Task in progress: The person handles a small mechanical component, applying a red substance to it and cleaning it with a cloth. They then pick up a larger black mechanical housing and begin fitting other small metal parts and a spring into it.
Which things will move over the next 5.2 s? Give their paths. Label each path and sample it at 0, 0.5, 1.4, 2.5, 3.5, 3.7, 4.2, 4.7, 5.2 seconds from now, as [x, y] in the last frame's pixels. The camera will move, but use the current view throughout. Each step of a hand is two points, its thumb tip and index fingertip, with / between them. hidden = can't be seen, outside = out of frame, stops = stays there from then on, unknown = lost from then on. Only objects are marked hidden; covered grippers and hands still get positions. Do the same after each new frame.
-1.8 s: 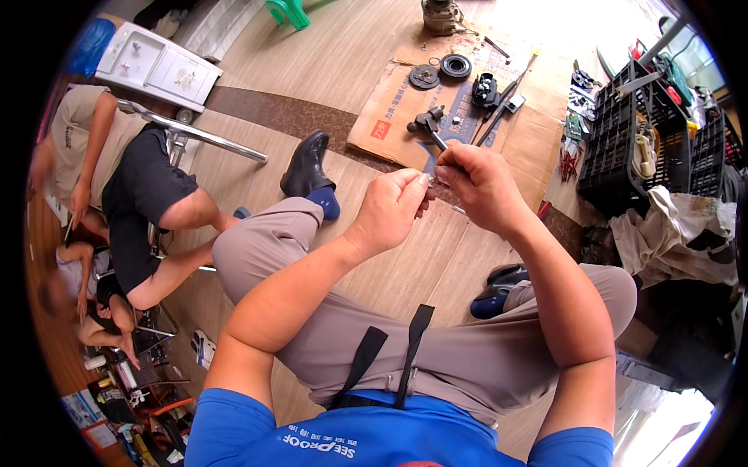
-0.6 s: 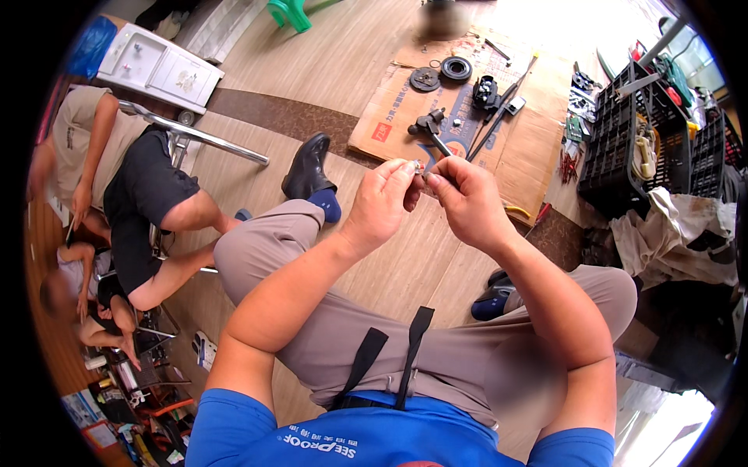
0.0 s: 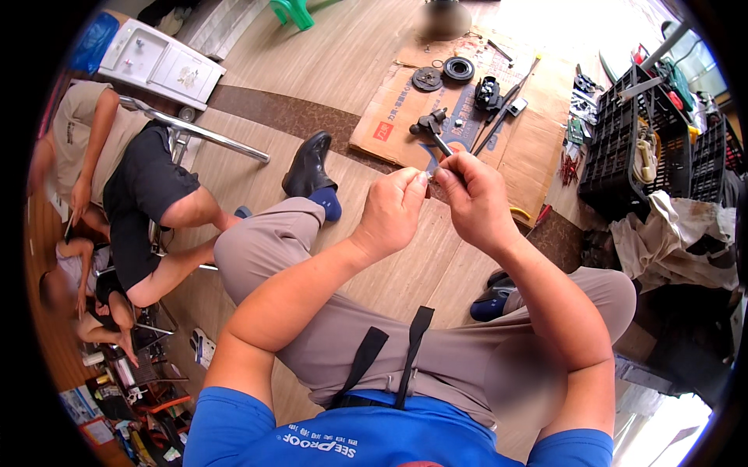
small silver metal component: [428, 176] [433, 181] [423, 173] [415, 165] [420, 167] [422, 168] [413, 164] [412, 160] [419, 165]
left hand: [420, 173]/[422, 190] [424, 180]/[429, 200] [417, 169]/[429, 183] [410, 165]/[416, 162] [418, 169]/[421, 165] [418, 171]/[423, 167] [404, 163]/[412, 159] [406, 160]/[411, 159] [414, 165]/[417, 160]
right hand: [440, 175]/[443, 177] [443, 169]/[446, 171] [432, 183]/[436, 185] [447, 164]/[447, 145] [436, 177]/[441, 176] [439, 174]/[444, 173] [436, 177]/[441, 176] [442, 169]/[443, 172] [438, 165]/[440, 155]

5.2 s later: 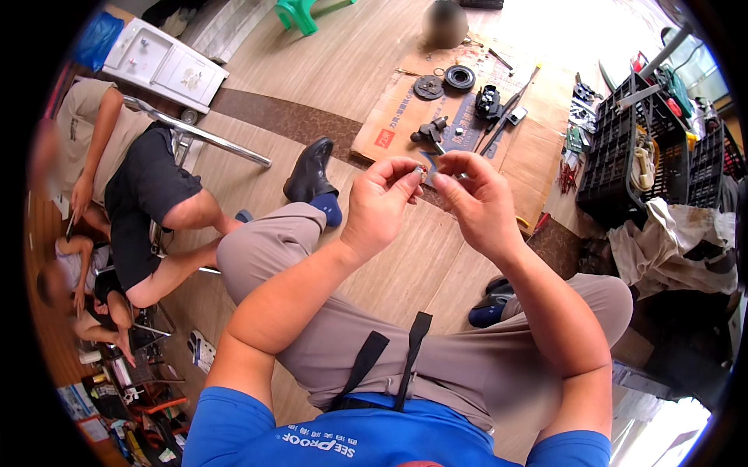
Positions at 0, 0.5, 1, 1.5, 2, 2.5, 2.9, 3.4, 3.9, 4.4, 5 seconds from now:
small silver metal component: [421, 173] [426, 179] [424, 180] [429, 181] [423, 174] [425, 177] [426, 178] [426, 176] [424, 175] [426, 175] [433, 183]
left hand: [416, 173]/[419, 168] [418, 178]/[422, 171] [415, 178]/[418, 173] [424, 184]/[432, 171] [418, 180]/[422, 170] [416, 178]/[430, 174] [418, 179]/[429, 182] [412, 173]/[424, 179] [412, 172]/[422, 174] [418, 181]/[423, 172] [428, 191]/[431, 179]
right hand: [439, 174]/[441, 164] [434, 186]/[434, 191] [428, 192]/[433, 196] [435, 189]/[442, 193] [441, 182]/[445, 185] [441, 180]/[444, 185] [446, 171]/[445, 185] [451, 166]/[449, 179] [443, 174]/[444, 190] [480, 148]/[472, 152] [439, 184]/[439, 195]

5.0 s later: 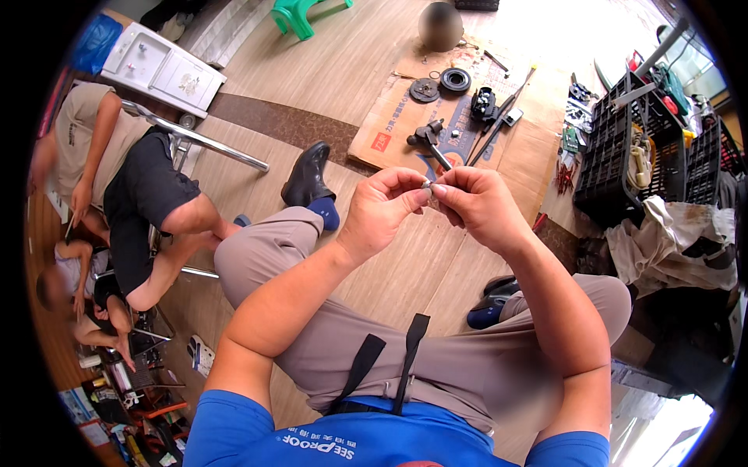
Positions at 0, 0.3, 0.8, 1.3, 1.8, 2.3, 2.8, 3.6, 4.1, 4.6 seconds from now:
left hand: [423, 193]/[426, 181] [425, 193]/[426, 185] [426, 192]/[427, 187] [411, 176]/[415, 183] [407, 178]/[415, 181] [417, 185]/[421, 187] [415, 187]/[423, 190] [415, 183]/[425, 189] [418, 187]/[425, 200] [418, 188]/[424, 201]
right hand: [434, 186]/[434, 197] [433, 187]/[437, 197] [434, 184]/[438, 198] [440, 183]/[445, 183] [437, 184]/[432, 178] [432, 186]/[431, 187] [432, 185]/[430, 189] [434, 183]/[429, 186] [432, 189]/[428, 191] [434, 190]/[427, 194]

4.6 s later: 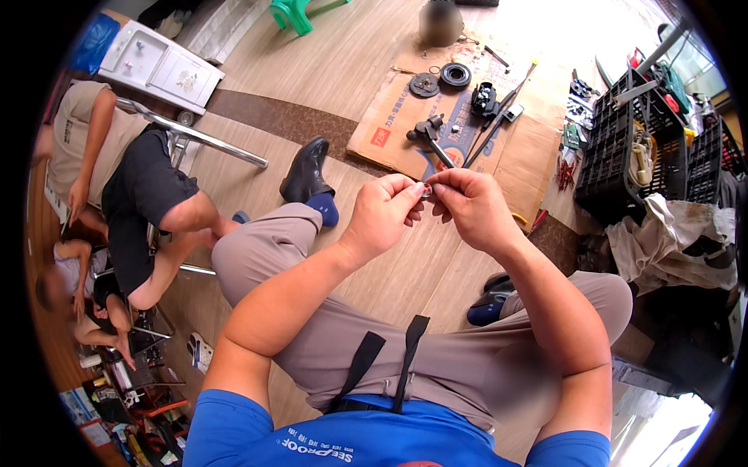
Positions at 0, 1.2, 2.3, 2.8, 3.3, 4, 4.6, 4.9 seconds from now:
small silver metal component: [427, 189] [423, 185] [430, 185] [431, 183] [380, 161] [385, 165] [388, 172] [396, 181]
yellow-handled cutting pliers: [517, 218] [517, 218] [517, 218] [517, 218] [500, 223] [520, 200] [416, 189] [417, 197]
left hand: [418, 184]/[424, 197] [417, 178]/[424, 199] [421, 181]/[427, 181] [435, 190]/[438, 183] [383, 165]/[391, 151] [384, 166]/[395, 155] [389, 174]/[398, 163] [396, 185]/[406, 173]
right hand: [434, 186]/[426, 190] [429, 185]/[427, 193] [438, 180]/[432, 201] [479, 164]/[474, 181] [510, 226]/[514, 219] [532, 211]/[533, 210] [433, 215]/[439, 207] [401, 215]/[394, 205]

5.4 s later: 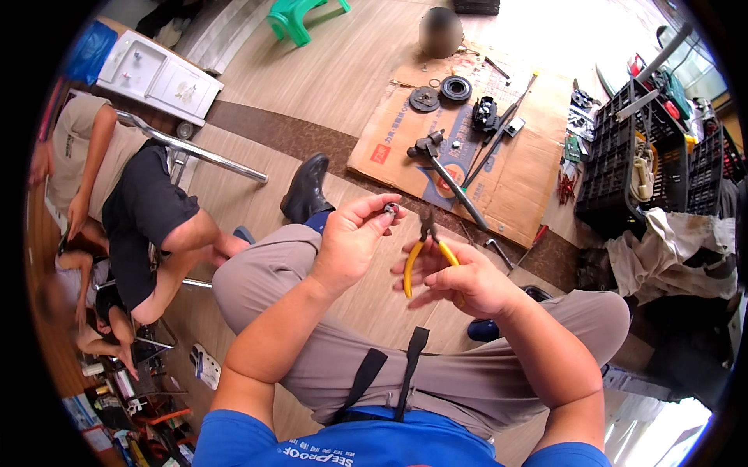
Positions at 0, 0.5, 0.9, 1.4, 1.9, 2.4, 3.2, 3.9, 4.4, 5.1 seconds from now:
small silver metal component: [390, 210] [404, 222] [405, 223] [408, 225] [408, 223] [406, 223] [405, 227] [400, 224] stops
yellow-handled cutting pliers: [427, 245] [426, 261] [427, 264] [429, 264] [427, 267] [426, 269] [427, 272] [425, 272] [423, 270] [431, 275]
left hand: [388, 214]/[397, 198] [398, 226]/[412, 213] [400, 228]/[414, 212] [401, 229]/[417, 213] [400, 226]/[410, 207] [396, 226]/[402, 217] [398, 230]/[400, 223] [393, 228]/[391, 222] [391, 220]/[393, 213] [391, 218]/[395, 216]
right hand: [428, 280]/[405, 247] [429, 279]/[403, 274] [431, 281]/[403, 276] [434, 273]/[406, 277] [431, 282]/[403, 281] [434, 285]/[399, 285] [435, 289]/[403, 288] [423, 278]/[404, 291] [425, 285]/[396, 282] [428, 278]/[409, 285]

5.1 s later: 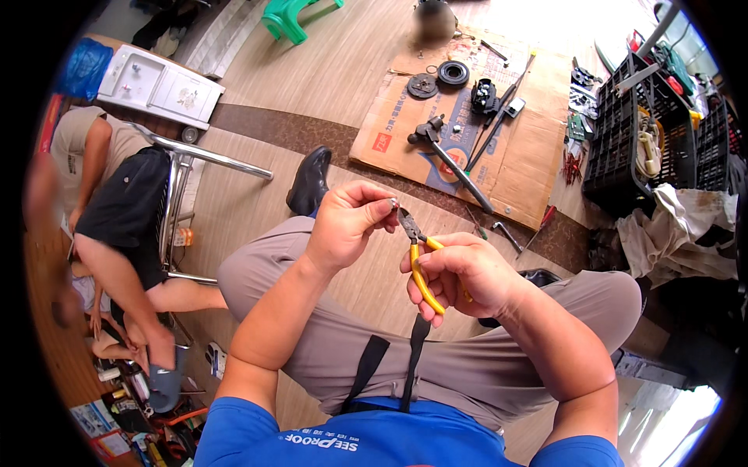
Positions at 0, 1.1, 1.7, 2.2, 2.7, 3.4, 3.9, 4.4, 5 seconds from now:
small silver metal component: [394, 204] [414, 217] [410, 208] [408, 209] [414, 208] [426, 221] [422, 226] [416, 216] [418, 207]
yellow-handled cutting pliers: [422, 253] [436, 217] [454, 203] [445, 210] [458, 207] [448, 221] [438, 221] [458, 201] [465, 185]
left hand: [385, 200]/[389, 198] [408, 213]/[409, 217] [407, 205]/[408, 212] [398, 197]/[403, 202] [405, 206]/[410, 201] [417, 226]/[422, 215] [419, 226]/[423, 219] [412, 214]/[414, 205] [416, 210]/[417, 198]
right hand: [422, 259]/[404, 266] [416, 231]/[424, 225] [434, 211]/[441, 205] [430, 209]/[431, 219] [435, 216]/[436, 210] [433, 228]/[443, 226] [433, 227]/[445, 227] [447, 204]/[454, 206] [456, 192]/[461, 184]

